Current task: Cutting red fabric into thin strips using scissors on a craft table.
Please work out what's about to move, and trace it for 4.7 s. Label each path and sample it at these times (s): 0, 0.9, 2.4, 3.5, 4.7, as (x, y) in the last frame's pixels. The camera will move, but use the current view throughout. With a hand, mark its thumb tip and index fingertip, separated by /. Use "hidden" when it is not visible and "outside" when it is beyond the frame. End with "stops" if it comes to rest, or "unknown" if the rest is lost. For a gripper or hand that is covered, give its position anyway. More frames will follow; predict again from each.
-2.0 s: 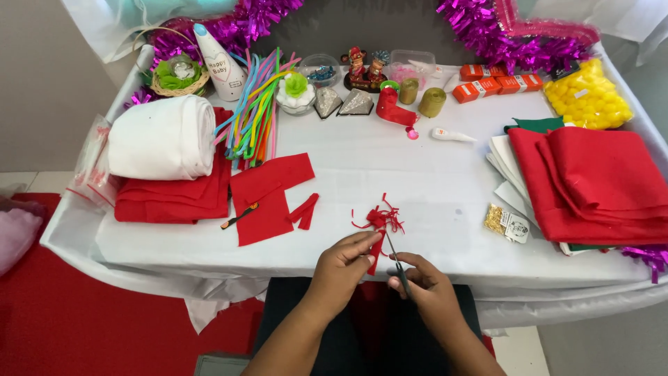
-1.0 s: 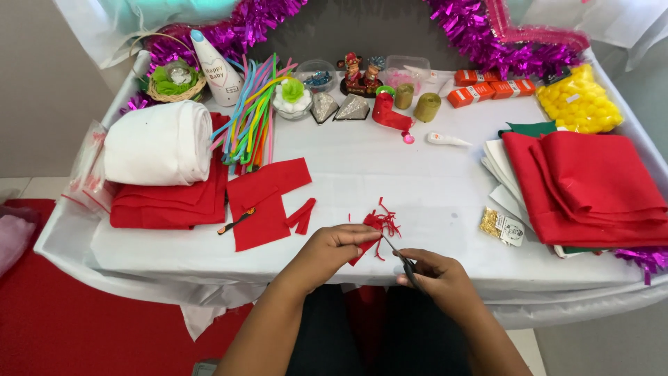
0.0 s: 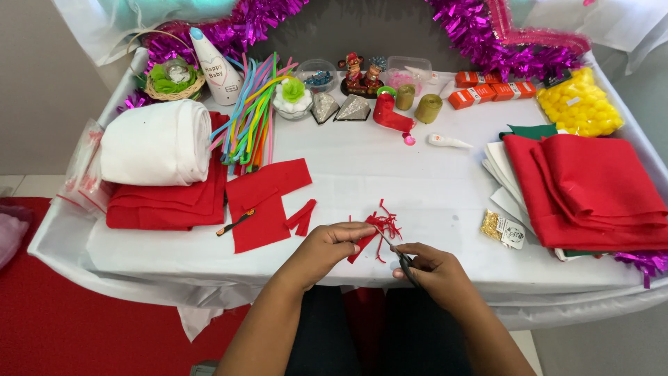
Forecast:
narrow red felt strip: (361, 247) (347, 218) hidden (305, 196) (305, 196)
left hand: (355, 249)/(376, 228) (347, 226)/(352, 213) (312, 216)/(302, 190) (323, 215)/(324, 201) (368, 230)/(371, 216)
right hand: (393, 273)/(392, 252) (391, 274)/(391, 262) stops

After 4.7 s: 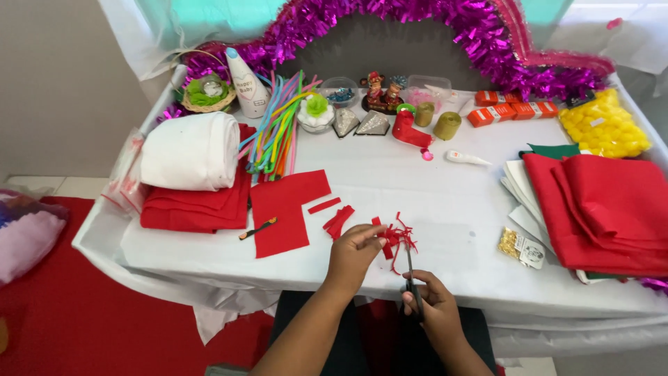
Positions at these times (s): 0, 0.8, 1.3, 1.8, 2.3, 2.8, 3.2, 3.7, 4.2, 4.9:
black-handled scissors: (411, 282) (400, 296) (406, 289) (403, 289) (399, 294) stops
left hand: (384, 240)/(387, 227) (379, 250)/(381, 223) (385, 253)/(378, 218) (386, 256)/(377, 216) (383, 253)/(376, 218) (385, 260)/(376, 223) stops
right hand: (404, 293)/(404, 277) (390, 300)/(390, 296) (396, 300)/(391, 286) (399, 296)/(399, 278) (392, 300)/(392, 279) (394, 302)/(392, 279) (394, 305)/(393, 281) (396, 305)/(394, 282) (395, 308)/(394, 287) (394, 305)/(391, 286)

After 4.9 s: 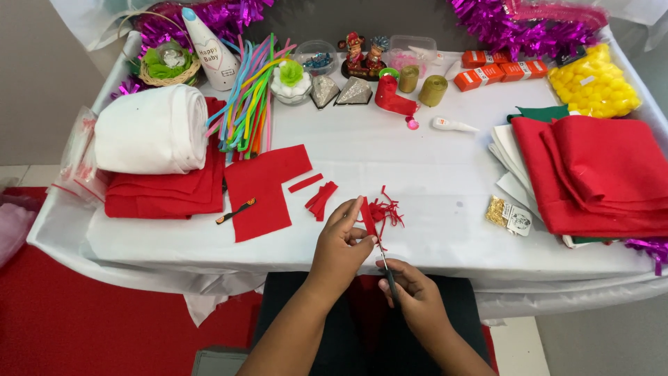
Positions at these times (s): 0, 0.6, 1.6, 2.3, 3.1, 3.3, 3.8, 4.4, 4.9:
black-handled scissors: (388, 274) (391, 272) (390, 272) (390, 273) (391, 270) (391, 270) (390, 267) (390, 267) (396, 261)
narrow red felt strip: (368, 219) (374, 225) (375, 231) stops
left hand: (372, 238)/(362, 196) (379, 243)/(366, 201) stops
right hand: (381, 282)/(378, 263) (384, 279)/(380, 265) (383, 279)/(376, 266) (382, 279)/(376, 265) (383, 278)/(377, 263) (383, 279)/(378, 263) (383, 275)/(380, 261) (383, 277)/(378, 265) (390, 268)/(384, 255)

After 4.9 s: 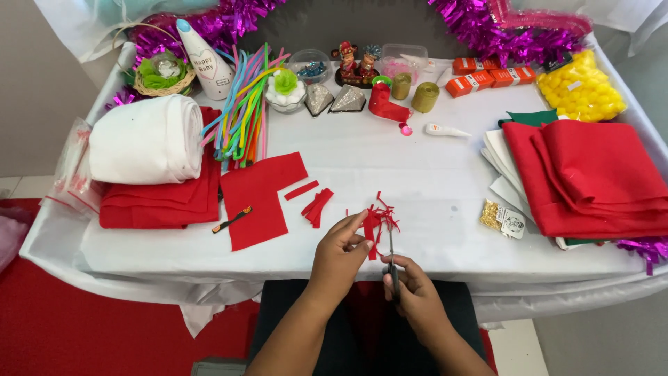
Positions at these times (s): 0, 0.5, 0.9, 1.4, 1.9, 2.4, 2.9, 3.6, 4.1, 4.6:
black-handled scissors: (392, 266) (389, 261) (387, 258) (386, 259) (399, 259) (432, 248) (423, 237) (416, 247) (381, 269) (384, 274)
narrow red felt strip: (371, 238) (373, 236) (377, 238) (376, 238) (371, 237) (369, 242) (378, 251) (377, 249) (354, 222) (362, 218)
left hand: (369, 243)/(366, 210) (370, 240)/(368, 210) (375, 244)/(376, 213) (375, 244)/(373, 213) (370, 244)/(368, 209) (368, 249)/(365, 207) (374, 253)/(371, 214) (376, 246)/(378, 224) (356, 233)/(358, 204) (363, 235)/(362, 208)
right hand: (386, 274)/(381, 261) (384, 269)/(383, 251) (387, 265)/(382, 248) (381, 264)/(379, 251) (393, 262)/(392, 250) (404, 267)/(424, 238) (397, 254)/(420, 230) (388, 256)/(413, 239) (369, 278)/(372, 245) (376, 282)/(378, 264)

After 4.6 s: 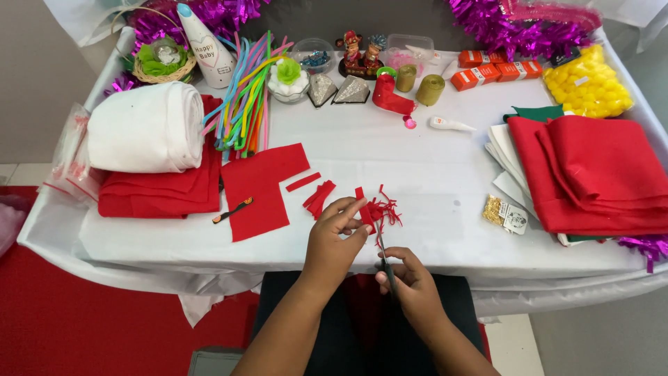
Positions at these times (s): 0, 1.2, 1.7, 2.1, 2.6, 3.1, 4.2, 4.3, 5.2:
narrow red felt strip: (365, 211) (368, 215) (368, 216) (368, 216) (367, 216) (364, 218) (374, 226) (375, 225) (381, 233)
left hand: (366, 228)/(366, 201) (370, 235)/(368, 205) (371, 235)/(367, 205) (371, 236)/(368, 206) (370, 235)/(368, 205) (363, 230)/(365, 205) (374, 240)/(375, 211) (374, 240)/(374, 210) (382, 248)/(381, 211)

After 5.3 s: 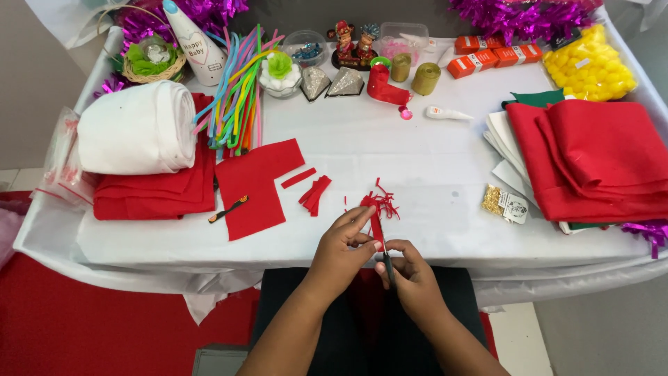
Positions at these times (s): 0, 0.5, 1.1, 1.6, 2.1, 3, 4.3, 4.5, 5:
narrow red felt strip: (377, 228) (378, 229) (383, 233) (377, 231) (356, 221) (297, 198) (300, 180) (304, 183) (307, 184)
left hand: (378, 244)/(376, 206) (379, 245)/(376, 208) (385, 249)/(392, 235) (377, 245)/(374, 210) (359, 229)/(350, 199) (295, 194)/(290, 184) (304, 184)/(313, 173) (308, 187)/(315, 175) (308, 189)/(318, 178)
right hand: (379, 265)/(379, 249) (378, 265)/(380, 249) (382, 261)/(383, 246) (387, 254)/(389, 246) (383, 265)/(383, 249) (377, 272)/(381, 256) stops

